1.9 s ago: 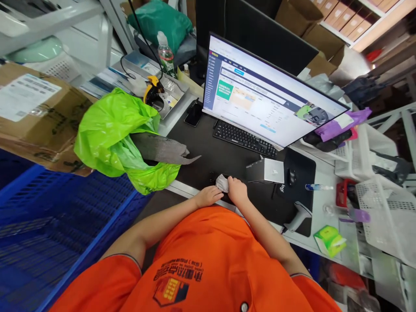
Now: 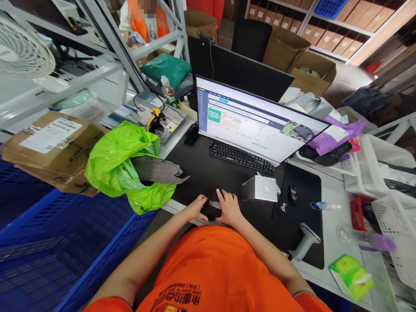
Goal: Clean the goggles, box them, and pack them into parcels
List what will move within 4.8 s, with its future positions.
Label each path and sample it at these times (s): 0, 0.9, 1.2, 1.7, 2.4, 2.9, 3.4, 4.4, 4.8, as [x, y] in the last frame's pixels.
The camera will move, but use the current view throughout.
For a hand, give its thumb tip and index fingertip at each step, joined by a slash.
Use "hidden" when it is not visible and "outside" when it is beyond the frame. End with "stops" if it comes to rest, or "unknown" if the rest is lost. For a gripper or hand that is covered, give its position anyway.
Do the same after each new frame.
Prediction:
black zippered goggles case: [213, 206] [213, 208] [212, 208] [212, 209] [220, 209] [223, 209] [226, 214] [231, 207] [227, 206]
left hand: [207, 220]/[211, 200] [207, 198]/[204, 204] [209, 198]/[206, 202] [210, 195]/[205, 201] [227, 215]/[226, 214] [216, 210]/[221, 200] [224, 219]/[232, 204] [235, 211]/[233, 195] [222, 186]/[222, 181]
right hand: [217, 218]/[218, 189] [216, 218]/[216, 197] [217, 219]/[217, 198] [218, 220]/[216, 200] [215, 208]/[211, 197] [233, 207]/[233, 196] [244, 216]/[238, 210] [287, 192]/[296, 188] [286, 191]/[292, 187]

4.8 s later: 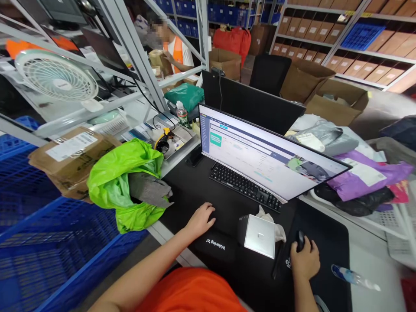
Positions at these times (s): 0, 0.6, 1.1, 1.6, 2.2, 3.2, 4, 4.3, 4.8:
left hand: [213, 218]/[215, 211] [221, 199]/[224, 197] [222, 191]/[226, 187] [231, 185]/[232, 179] [227, 183]/[228, 177] stops
right hand: [297, 241]/[306, 236] [296, 240]/[302, 234] [302, 234]/[299, 232] [246, 193]/[242, 189] [232, 184]/[233, 176] [238, 189]/[239, 180] [246, 192]/[250, 182] [239, 196]/[237, 187] [232, 188]/[232, 179]

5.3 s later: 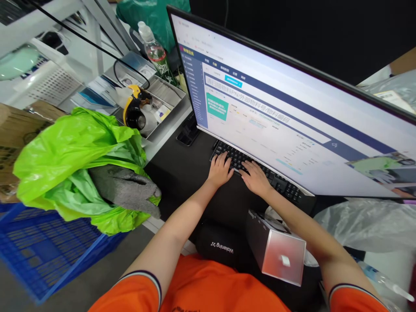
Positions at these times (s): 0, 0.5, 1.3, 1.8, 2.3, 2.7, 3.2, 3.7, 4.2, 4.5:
left hand: [234, 169]/[231, 158] [233, 168]/[231, 158] [235, 168]/[228, 151] [230, 167]/[219, 159] [229, 168]/[221, 158] [230, 168]/[224, 157] [211, 208]/[208, 199] [199, 240]/[198, 230] [193, 253]/[196, 239] [200, 257]/[206, 239]
right hand: [243, 176]/[238, 171] [247, 178]/[244, 169] [245, 177]/[243, 169] [241, 175]/[240, 166] [244, 178]/[240, 172] [275, 197]/[269, 192] [331, 262]/[335, 251] [321, 246]/[333, 239] [313, 233]/[324, 225] [313, 231]/[322, 224]

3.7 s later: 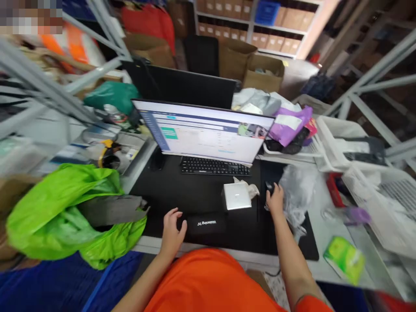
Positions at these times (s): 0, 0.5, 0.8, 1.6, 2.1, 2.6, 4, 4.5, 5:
gray handheld barcode scanner: [298, 232] [298, 232] [298, 232] [298, 232] [298, 232] hidden outside outside outside
left hand: [185, 220]/[182, 214] [185, 237]/[183, 223] [193, 240]/[192, 222] [193, 240]/[193, 225] [187, 243]/[188, 230] [190, 257]/[195, 251] outside outside outside
right hand: [269, 191]/[274, 184] [266, 189]/[270, 181] [266, 188]/[270, 182] [266, 188]/[270, 182] [266, 199]/[267, 192] unknown

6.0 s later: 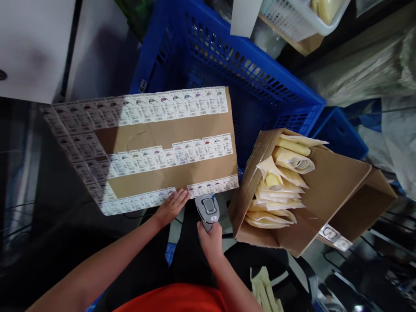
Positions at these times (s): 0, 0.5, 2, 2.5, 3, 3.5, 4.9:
gray handheld barcode scanner: [207, 211] [210, 201] [220, 176] [214, 173] [211, 171] [211, 173] outside
left hand: [180, 204]/[189, 195] [177, 204]/[184, 192] [201, 171]/[195, 153] [206, 166]/[194, 144] [203, 161]/[193, 142] [202, 161]/[192, 142] unknown
right hand: [200, 222]/[200, 218] [203, 211]/[203, 211] [210, 188]/[218, 187] [207, 185]/[213, 183] stops

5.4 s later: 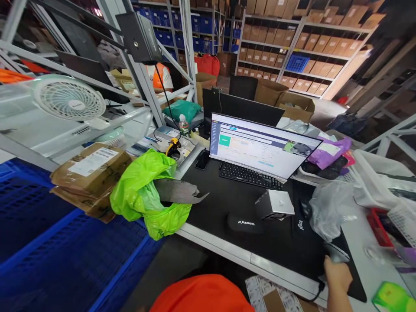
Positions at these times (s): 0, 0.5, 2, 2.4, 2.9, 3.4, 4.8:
black computer mouse: [306, 209] [306, 209] [305, 208] [305, 208] [304, 207] [304, 206] [318, 203]
gray handheld barcode scanner: [335, 255] [342, 257] stops
right hand: [327, 252]/[330, 252] [317, 238]/[331, 233] [302, 207]/[307, 202] [303, 208]/[305, 202] [302, 208]/[305, 202] [302, 209]/[305, 202] [270, 201]/[282, 184]

